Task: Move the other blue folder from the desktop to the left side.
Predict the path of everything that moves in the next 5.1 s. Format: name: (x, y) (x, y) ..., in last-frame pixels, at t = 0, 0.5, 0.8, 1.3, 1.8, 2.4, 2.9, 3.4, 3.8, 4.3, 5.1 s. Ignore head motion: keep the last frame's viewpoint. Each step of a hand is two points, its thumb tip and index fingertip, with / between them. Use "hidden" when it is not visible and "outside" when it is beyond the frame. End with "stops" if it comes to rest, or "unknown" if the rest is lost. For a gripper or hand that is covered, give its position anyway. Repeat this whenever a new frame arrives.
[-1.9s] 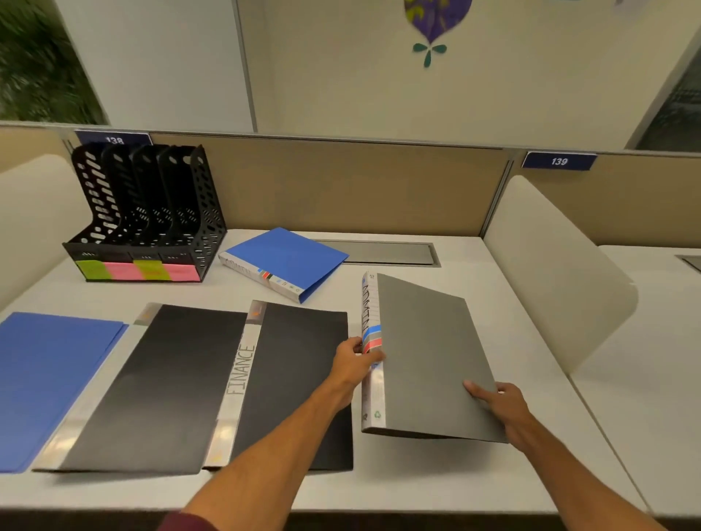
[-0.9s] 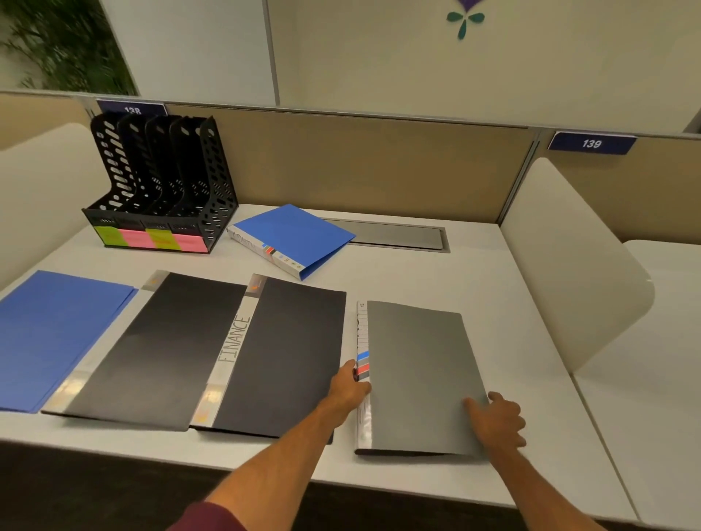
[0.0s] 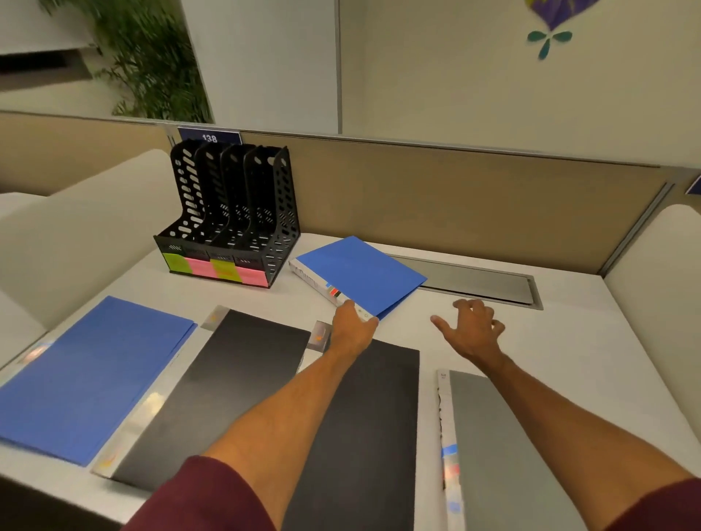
blue ADMIN binder: (359, 275) (359, 275) (355, 278) (357, 282) (367, 275) (427, 263) (443, 277) (465, 352) (501, 432) (505, 472) (489, 440)
left hand: (377, 314)/(356, 299) (339, 279)/(321, 285) (338, 284)/(324, 295) (344, 281)/(335, 294) (345, 261)/(342, 265) (402, 239)/(386, 244) (460, 255)/(419, 244) (415, 331)/(395, 339) (452, 424)/(446, 435) (468, 483)/(466, 495) (469, 454)/(448, 439)
right hand: (434, 316)/(456, 304) (406, 286)/(426, 279) (397, 279)/(418, 270) (392, 283)/(406, 275) (404, 277)/(423, 278) (455, 269)/(462, 277) (457, 313)/(452, 327) (506, 392)/(510, 402) (574, 483)/(595, 484) outside/(616, 527) (570, 520)/(594, 499)

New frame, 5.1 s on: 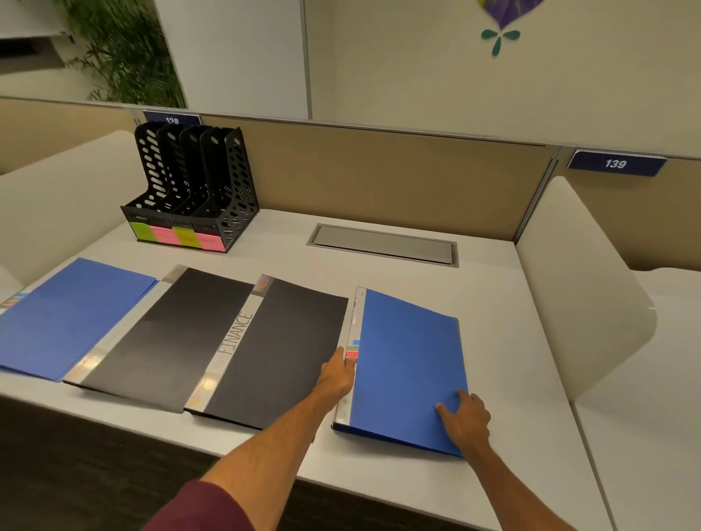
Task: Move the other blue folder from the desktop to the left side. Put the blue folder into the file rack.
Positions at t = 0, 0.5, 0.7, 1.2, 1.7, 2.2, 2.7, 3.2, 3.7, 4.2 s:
blue ADMIN binder: (405, 370) (423, 337) stops
blue HR binder: (68, 315) (68, 315) (68, 315) (68, 315) (68, 315) (68, 315) (68, 315) (68, 315) (66, 320) (72, 273)
left hand: (358, 354)/(349, 349) (307, 348)/(287, 326) (260, 349)/(244, 328) (104, 395)/(92, 370) outside outside (17, 297)/(9, 282) (26, 297)/(26, 291) (22, 294)/(27, 298) (15, 257)/(24, 259)
right hand: (436, 402)/(460, 392) (357, 351)/(383, 327) (292, 343)/(320, 312) (118, 388)/(161, 348) outside/(49, 356) (26, 332)/(67, 307) (63, 301)/(104, 284) (62, 312)/(114, 300) (63, 321)/(102, 327) (83, 277)/(107, 277)

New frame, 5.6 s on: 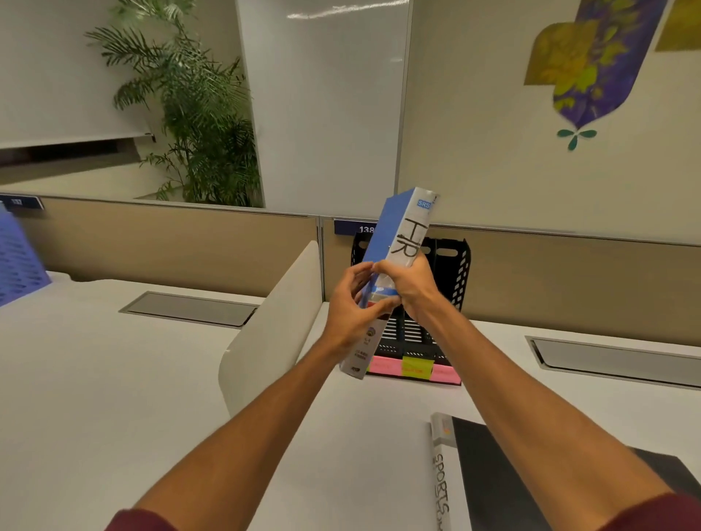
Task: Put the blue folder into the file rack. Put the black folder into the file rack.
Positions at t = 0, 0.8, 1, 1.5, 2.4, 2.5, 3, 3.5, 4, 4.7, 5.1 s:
blue HR binder: (389, 268) (375, 256) (375, 254) (370, 261) (365, 284) (361, 279) stops
black SPORTS folder: (493, 482) (493, 482) (493, 482) (493, 482) (493, 482) (493, 482) (493, 482) (493, 482) (493, 482) (485, 522) (470, 422)
left hand: (395, 296)/(374, 264) (342, 312)/(334, 305) (344, 318)/(337, 304) (348, 331)/(346, 317) (351, 332)/(337, 321) (355, 338)/(336, 323) (391, 393)/(375, 362) (458, 473)/(428, 428) (485, 527)/(444, 492) (454, 512)/(432, 490) (462, 438)/(440, 412)
right hand: (373, 268)/(394, 248) (363, 264)/(382, 247) (360, 265)/(377, 249) (355, 275)/(369, 261) (351, 311)/(378, 300) (358, 323)/(386, 310) (404, 393)/(430, 373) (468, 477)/(491, 442) outside/(561, 506) outside/(517, 501) (478, 448)/(499, 422)

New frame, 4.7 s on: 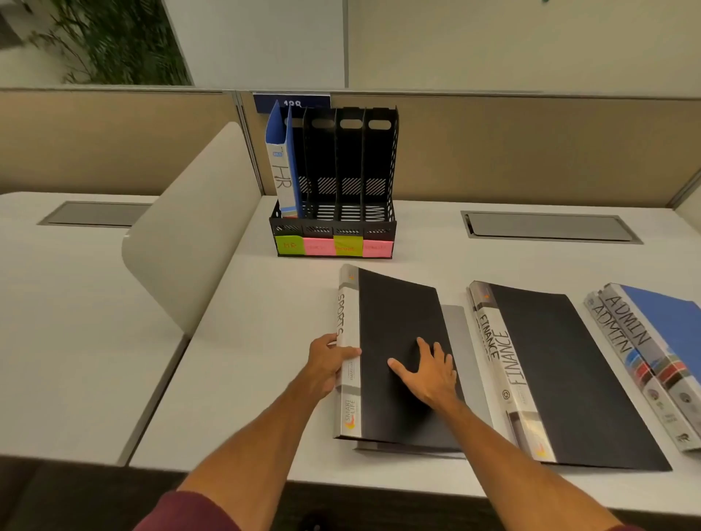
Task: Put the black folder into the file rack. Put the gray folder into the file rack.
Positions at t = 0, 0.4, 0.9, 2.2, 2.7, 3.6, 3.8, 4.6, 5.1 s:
black SPORTS folder: (396, 356) (383, 280) (378, 148) (312, 100) (306, 118) (296, 142) (300, 139) (332, 157) (332, 157)
left hand: (361, 348)/(348, 336) (361, 286)/(344, 269) (393, 179)/(370, 154) (287, 135)/(280, 118) (285, 144)/(281, 131) (286, 148)/(283, 110) (288, 150)/(288, 110) (331, 232)/(319, 202) (363, 316)/(343, 292)
right hand: (390, 360)/(421, 337) (380, 296)/(406, 276) (343, 146)/(365, 131) (301, 132)/(327, 100) (300, 155)/(322, 129) (292, 191)/(306, 164) (291, 191)/(311, 161) (349, 246)/(367, 220) (392, 326)/(411, 301)

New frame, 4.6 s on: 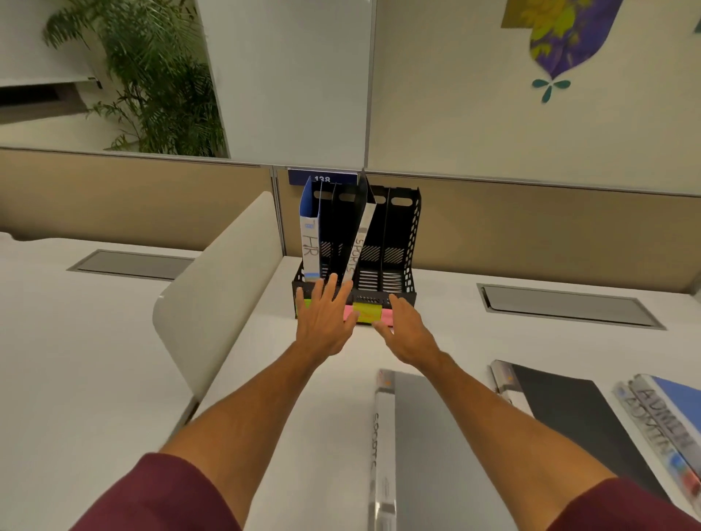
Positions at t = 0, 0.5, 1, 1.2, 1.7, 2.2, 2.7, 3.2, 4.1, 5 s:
gray SPORTS folder: (433, 454) (433, 454) (433, 454) (433, 454) (420, 440) (411, 325) (415, 268) (407, 238) (357, 212) (349, 210)
left hand: (358, 307)/(348, 276) (386, 397)/(365, 368) (398, 460)/(373, 432) (394, 455)/(376, 437) (388, 431)/(384, 424) (410, 340)/(399, 319) (437, 284)/(428, 252) (406, 251)/(390, 217) (334, 217)/(333, 185) (336, 207)/(326, 164)
right hand: (374, 321)/(392, 296) (416, 411)/(435, 383) (456, 472)/(484, 446) (458, 481)/(484, 459) (435, 458)/(462, 443) (419, 331)/(433, 319) (422, 264)/(425, 234) (411, 233)/(422, 205) (342, 208)/(354, 184) (332, 213)/(345, 197)

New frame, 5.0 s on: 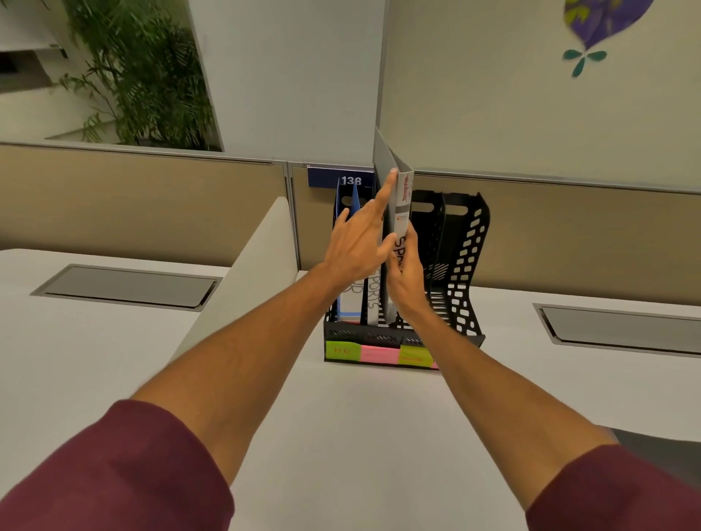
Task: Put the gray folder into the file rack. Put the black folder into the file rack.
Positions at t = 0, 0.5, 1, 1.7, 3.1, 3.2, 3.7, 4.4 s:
gray SPORTS folder: (394, 224) (389, 258) (399, 265) stops
black FINANCE folder: (663, 451) (663, 451) (663, 451) (663, 451) (663, 451) (663, 451) (663, 451) (563, 460)
left hand: (397, 235)/(386, 174) (389, 249)/(393, 214) (395, 264)/(394, 207) (462, 454)/(430, 394) outside/(652, 522) outside/(650, 524) outside outside/(633, 506)
right hand: (389, 241)/(404, 217) (383, 288)/(398, 260) (400, 308)/(419, 276) (486, 461)/(496, 403) outside outside outside outside

